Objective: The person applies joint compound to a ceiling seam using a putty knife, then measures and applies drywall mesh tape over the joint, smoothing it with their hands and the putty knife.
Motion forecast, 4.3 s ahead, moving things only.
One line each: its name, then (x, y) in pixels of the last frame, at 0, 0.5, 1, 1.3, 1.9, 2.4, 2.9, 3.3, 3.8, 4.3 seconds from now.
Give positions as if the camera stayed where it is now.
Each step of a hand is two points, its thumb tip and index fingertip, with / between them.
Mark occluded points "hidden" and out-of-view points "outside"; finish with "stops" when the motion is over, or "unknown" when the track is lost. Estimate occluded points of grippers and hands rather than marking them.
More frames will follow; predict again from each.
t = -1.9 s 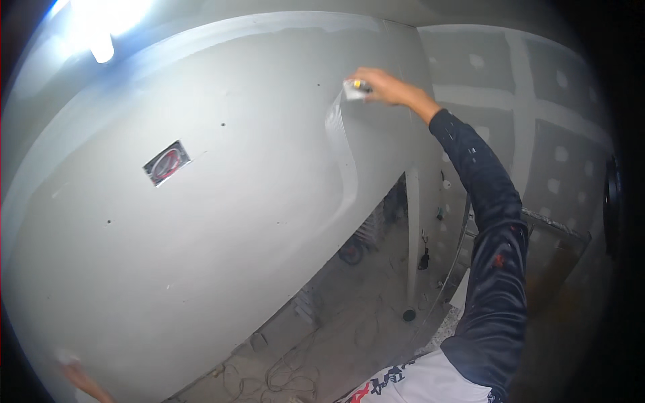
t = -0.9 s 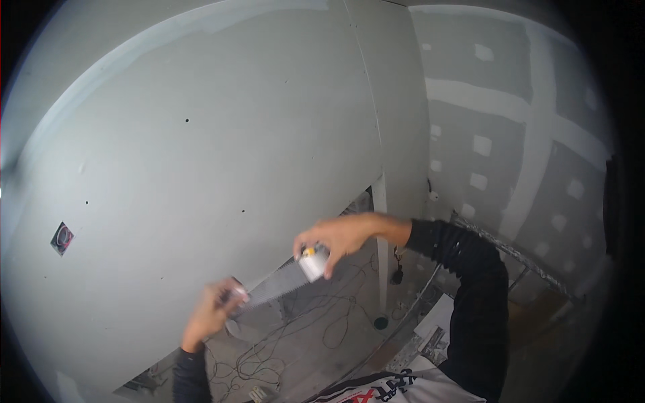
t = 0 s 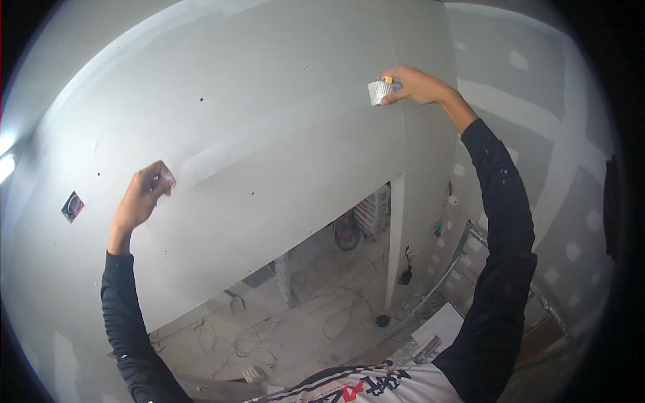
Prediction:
roll of white mesh tape: (380, 93) (275, 222) (243, 286) (246, 299) (230, 307) (229, 313) (231, 316) (235, 317) (236, 314) (202, 314)
utility knife with yellow tip: (391, 81) (280, 207) (250, 274) (250, 283) (290, 268) (322, 336) (276, 334) (263, 331) (262, 327) (331, 315)
long strip of mesh tape: (270, 133) (249, 279) (246, 332) (247, 331) (244, 343) (249, 347) (246, 355) (250, 353) (253, 352) (231, 340)
left hand: (171, 181)/(166, 186) (234, 293)/(227, 266) (254, 308)/(238, 275) (254, 320)/(234, 291) (239, 320)/(233, 304) (234, 327)/(231, 316) (238, 337)/(238, 322) (242, 337)/(240, 322) (246, 335)/(242, 319) (224, 337)/(212, 321)
right hand: (384, 100)/(385, 81) (273, 228)/(283, 209) (254, 289)/(235, 267) (261, 301)/(233, 278) (286, 276)/(273, 257) (324, 345)/(318, 330) (284, 338)/(274, 324) (273, 334)/(262, 322) (277, 331)/(262, 319) (334, 318)/(335, 319)

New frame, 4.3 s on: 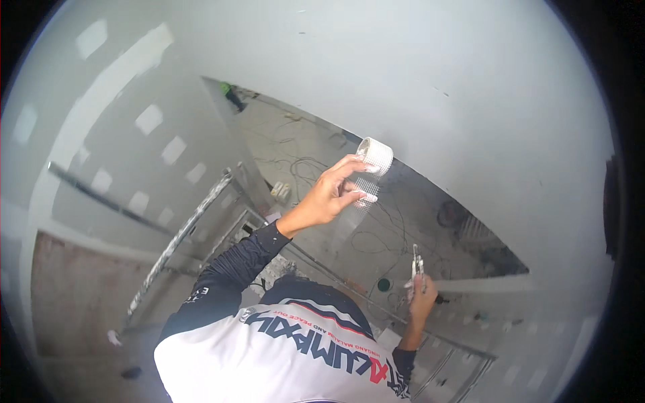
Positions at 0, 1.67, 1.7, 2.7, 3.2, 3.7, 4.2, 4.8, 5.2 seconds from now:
roll of white mesh tape: (374, 156) (250, 175) stops
long strip of mesh tape: (361, 201) hidden hidden (306, 120) (325, 101) (308, 74) (247, 53) outside outside
left hand: (358, 192)/(368, 168) (243, 191)/(251, 177) (242, 191)/(250, 177) (270, 8)/outside outside outside outside outside outside
right hand: (416, 273)/(413, 273) (337, 329)/(337, 328) (337, 328)/(335, 327) (339, 321)/(335, 321) (341, 318)/(332, 323) (345, 261)/(356, 253) (311, 168)/(313, 169) (441, 115)/(454, 100) unknown

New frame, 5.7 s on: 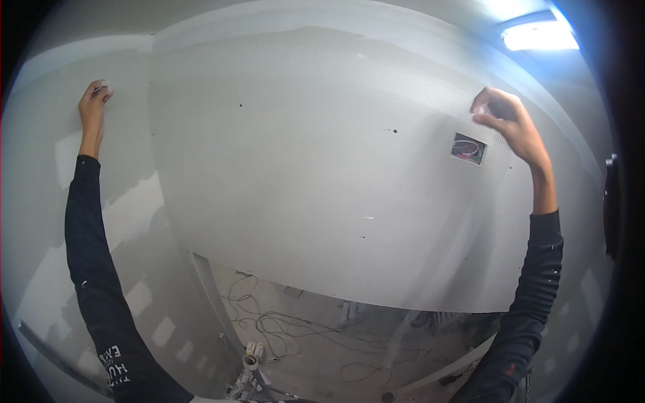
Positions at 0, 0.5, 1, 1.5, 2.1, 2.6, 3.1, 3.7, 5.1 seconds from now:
long strip of mesh tape: (302, 58) (286, 9) (268, 5) (260, 6) (270, 3) (326, 4) (342, 3) (343, 2) (267, 7)
left hand: (106, 83)/(107, 77) (134, 51)/(132, 47) (150, 39)/(148, 35) (146, 44)/(147, 38) stops
right hand: (477, 109)/(479, 108) (458, 36)/(447, 22) (456, 29)/(444, 16) (445, 25)/(438, 14) (446, 23)/(441, 15) (436, 17)/(431, 13) (436, 19)/(429, 14) (435, 19)/(426, 12) (473, 38)/(453, 19)

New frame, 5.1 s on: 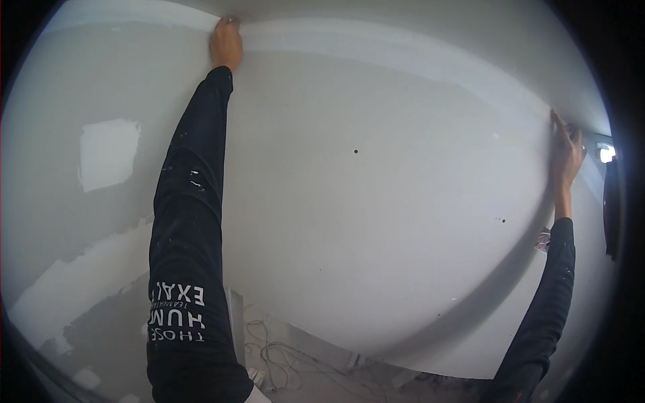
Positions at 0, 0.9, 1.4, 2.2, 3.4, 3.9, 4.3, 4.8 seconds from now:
long strip of mesh tape: (408, 38) (411, 37) (446, 47) (477, 63) (546, 113) (547, 108) (550, 116) (550, 128)
left hand: (234, 23)/(238, 19) (235, 30)/(239, 21) (372, 54)/(373, 32) (414, 62)/(402, 30) (537, 130)/(540, 99) (541, 134)/(543, 104) (538, 132)/(541, 102) (534, 127)/(537, 99)
right hand: (567, 136)/(557, 113) (566, 135)/(556, 111) (565, 138)/(555, 109) (559, 127)/(550, 105) (556, 144)/(555, 129) (564, 152)/(556, 129) (570, 158)/(567, 144) (593, 196)/(592, 193)

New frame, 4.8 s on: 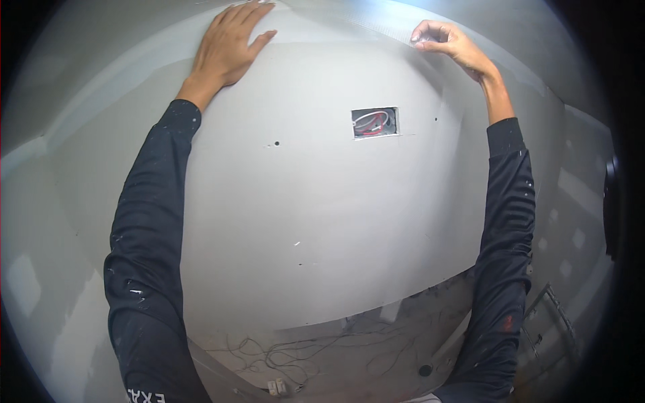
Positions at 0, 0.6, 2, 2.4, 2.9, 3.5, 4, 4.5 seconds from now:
long strip of mesh tape: (302, 17) (330, 7) (403, 16) (410, 15) (396, 13) (394, 11) (404, 10) (432, 17)
left hand: (275, 32)/(270, 3) (268, 30)/(273, 4) (395, 41)/(388, 5) (398, 43)/(390, 7) (395, 44)/(386, 7) (394, 39)/(399, 7) (373, 37)/(379, 5) (372, 38)/(370, 4)
right hand: (420, 43)/(420, 41) (452, 24)/(447, 22) (456, 20)/(456, 19) (488, 41)/(482, 37) (502, 58)/(494, 45) (518, 73)/(509, 57) (520, 65)/(514, 62) (522, 66)/(518, 64)

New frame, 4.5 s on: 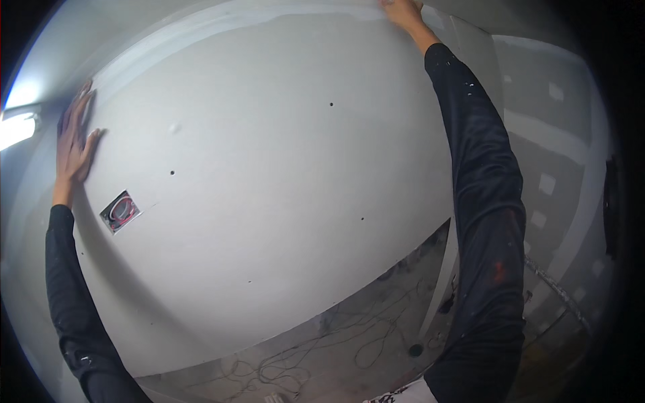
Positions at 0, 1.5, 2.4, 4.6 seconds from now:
long strip of mesh tape: (161, 35) (201, 11) (198, 15) hidden
left hand: (100, 125)/(91, 89) (95, 133)/(85, 98) (93, 135)/(82, 99) (161, 308)/(144, 294)
right hand: (386, 1)/outside outside outside (363, 340)/(361, 336)

